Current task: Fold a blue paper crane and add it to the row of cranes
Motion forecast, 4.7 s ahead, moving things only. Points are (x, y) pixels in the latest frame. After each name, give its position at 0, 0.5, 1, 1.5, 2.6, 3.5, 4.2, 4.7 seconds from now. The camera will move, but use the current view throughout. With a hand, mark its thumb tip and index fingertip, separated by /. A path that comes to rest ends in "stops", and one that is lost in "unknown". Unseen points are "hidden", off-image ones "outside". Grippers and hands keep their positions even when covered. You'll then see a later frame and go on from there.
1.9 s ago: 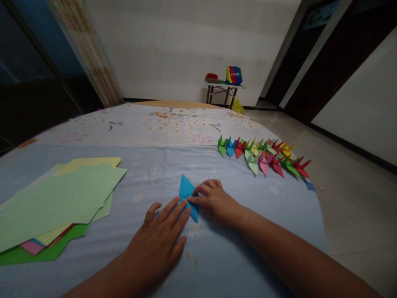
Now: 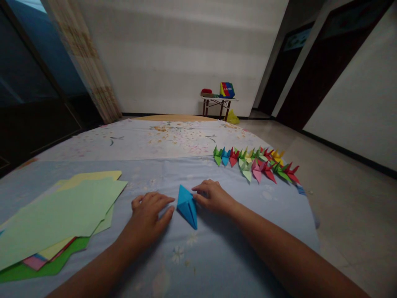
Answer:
blue folded origami paper: (187, 206) (189, 206) (187, 198) (187, 196) (190, 196) (187, 203) (190, 204) (190, 203)
left hand: (173, 209)/(176, 202) (183, 207)/(181, 204) (184, 191)/(184, 193) (181, 198)/(184, 190) (178, 195)/(180, 183) (183, 197)/(188, 193) (186, 204)/(186, 197) (186, 204)/(186, 197)
right hand: (194, 196)/(191, 191) (192, 199)/(190, 193) (193, 193)/(193, 186) (194, 201)/(187, 188) (195, 205)/(192, 205) (194, 213)/(187, 203) (192, 199)/(191, 192) (193, 202)/(191, 191)

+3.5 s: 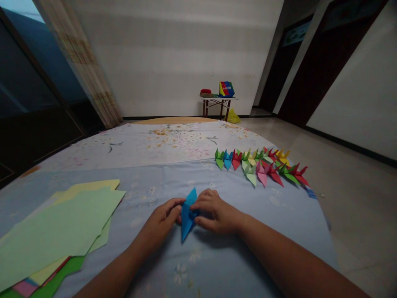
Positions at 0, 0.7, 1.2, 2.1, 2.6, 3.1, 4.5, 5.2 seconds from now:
blue folded origami paper: (188, 214) (192, 213) (192, 212) (192, 213) (193, 213) (193, 212) (188, 215) (190, 206)
left hand: (184, 207)/(189, 201) (188, 214)/(187, 206) (187, 213)/(188, 205) (185, 220)/(191, 214) (184, 222)/(188, 214) (184, 222)/(188, 217) (189, 213)/(182, 192) (190, 205)/(185, 189)
right hand: (196, 224)/(189, 213) (194, 207)/(192, 200) (195, 210)/(192, 199) (194, 220)/(189, 214) (202, 214)/(199, 213) (202, 214)/(200, 215) (192, 201)/(193, 204) (203, 205)/(196, 194)

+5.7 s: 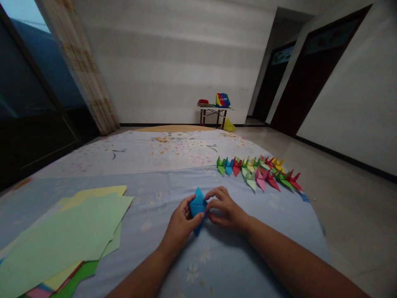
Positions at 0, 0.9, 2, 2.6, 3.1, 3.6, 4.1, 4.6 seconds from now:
blue folded origami paper: (198, 209) (198, 208) (201, 211) (198, 207) (204, 203) (204, 200) (194, 206) (190, 203)
left hand: (205, 214)/(197, 196) (196, 208)/(195, 194) (203, 219)/(198, 199) (200, 218)/(194, 197) (207, 218)/(198, 196) (209, 218)/(196, 196) (202, 216)/(191, 194) (199, 209)/(186, 195)
right hand: (210, 215)/(207, 213) (208, 215)/(203, 212) (208, 224)/(212, 219) (206, 213)/(207, 211) (214, 198)/(214, 201) (215, 188)/(215, 195) (203, 216)/(194, 200) (200, 211)/(190, 201)

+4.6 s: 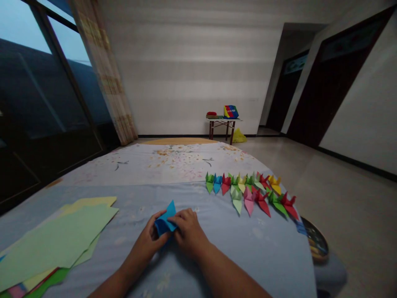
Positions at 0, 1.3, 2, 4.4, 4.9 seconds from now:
blue folded origami paper: (166, 222) (176, 229) (175, 229) (169, 225) (168, 224)
left hand: (171, 230)/(165, 212) (174, 234)/(175, 219) (174, 230)/(174, 217) (170, 217)/(168, 212) (170, 217)/(168, 212)
right hand: (175, 232)/(166, 220) (178, 221)/(182, 229) (175, 223)/(180, 228) unknown

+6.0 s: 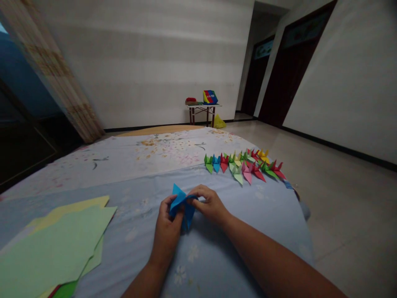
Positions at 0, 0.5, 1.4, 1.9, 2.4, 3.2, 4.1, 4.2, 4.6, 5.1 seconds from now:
blue folded origami paper: (184, 205) (185, 204) (185, 203) (187, 203) (188, 202) (191, 207) (195, 210) stops
left hand: (184, 205)/(177, 197) (187, 201)/(177, 193) (185, 193)/(183, 190) (184, 193)/(187, 199) (194, 197)/(191, 193) (199, 204)/(194, 193) (201, 210)/(196, 190) (201, 207)/(193, 188) stops
right hand: (188, 200)/(186, 200) (189, 200)/(187, 202) (193, 194)/(189, 193) (192, 192)/(192, 194) (192, 193)/(195, 196) (193, 193)/(195, 197) (195, 191)/(196, 194) (195, 191)/(196, 194) (196, 189)/(197, 193) (197, 189)/(197, 191)

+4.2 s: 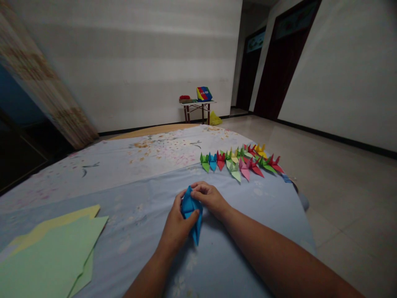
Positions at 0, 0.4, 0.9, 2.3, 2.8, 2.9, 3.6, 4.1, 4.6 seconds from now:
blue folded origami paper: (192, 214) (192, 215) (192, 215) (193, 216) (193, 216) (193, 216) (187, 211) (192, 204) (193, 206)
left hand: (198, 210)/(189, 190) (199, 211)/(188, 190) (197, 210)/(186, 191) (199, 211)/(188, 192) (199, 212)/(188, 192) (199, 212)/(188, 192) (194, 204)/(181, 188) (191, 197)/(185, 188) (192, 200)/(194, 194)
right hand: (191, 194)/(192, 196) (192, 192)/(193, 195) (192, 191)/(193, 193) (196, 188)/(191, 189) (196, 188)/(191, 188) (196, 188)/(191, 187) (189, 197)/(188, 188) (193, 192)/(194, 184) (192, 193)/(193, 185)

